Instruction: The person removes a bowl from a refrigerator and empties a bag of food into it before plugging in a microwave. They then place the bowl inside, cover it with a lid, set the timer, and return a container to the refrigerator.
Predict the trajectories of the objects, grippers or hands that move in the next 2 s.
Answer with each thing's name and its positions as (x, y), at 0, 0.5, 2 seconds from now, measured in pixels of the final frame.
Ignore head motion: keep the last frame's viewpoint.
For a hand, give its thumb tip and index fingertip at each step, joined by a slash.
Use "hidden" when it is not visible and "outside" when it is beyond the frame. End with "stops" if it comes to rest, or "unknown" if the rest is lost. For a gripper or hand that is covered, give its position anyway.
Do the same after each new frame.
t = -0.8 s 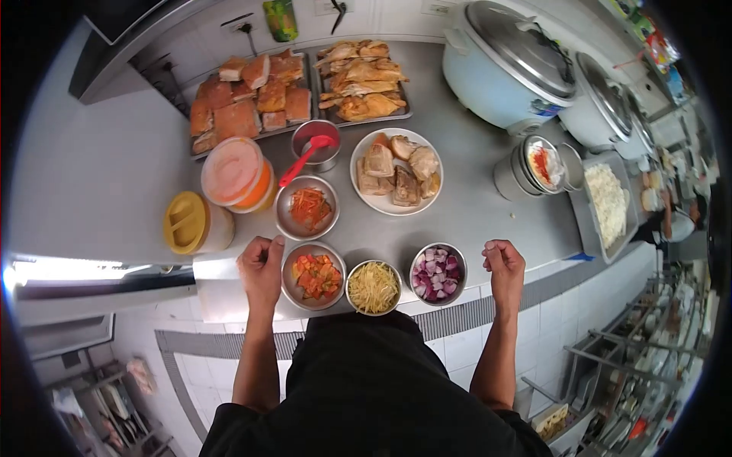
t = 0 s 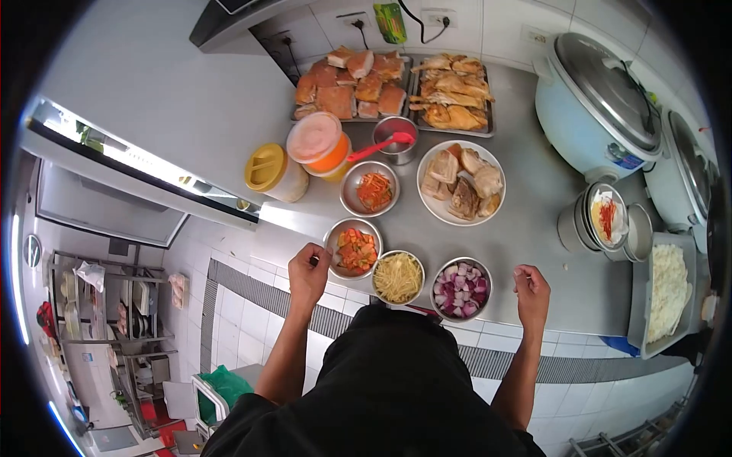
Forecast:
plastic container with yellow lid: (274, 173) (274, 173) (234, 227)
glass refrigerator door: (135, 185) (135, 185) (137, 274)
left hand: (328, 250)/(325, 259) (238, 212)/(241, 210) (212, 301)/(210, 299)
right hand: (517, 271)/(515, 270) (366, 253)/(363, 253) (227, 228)/(237, 214)

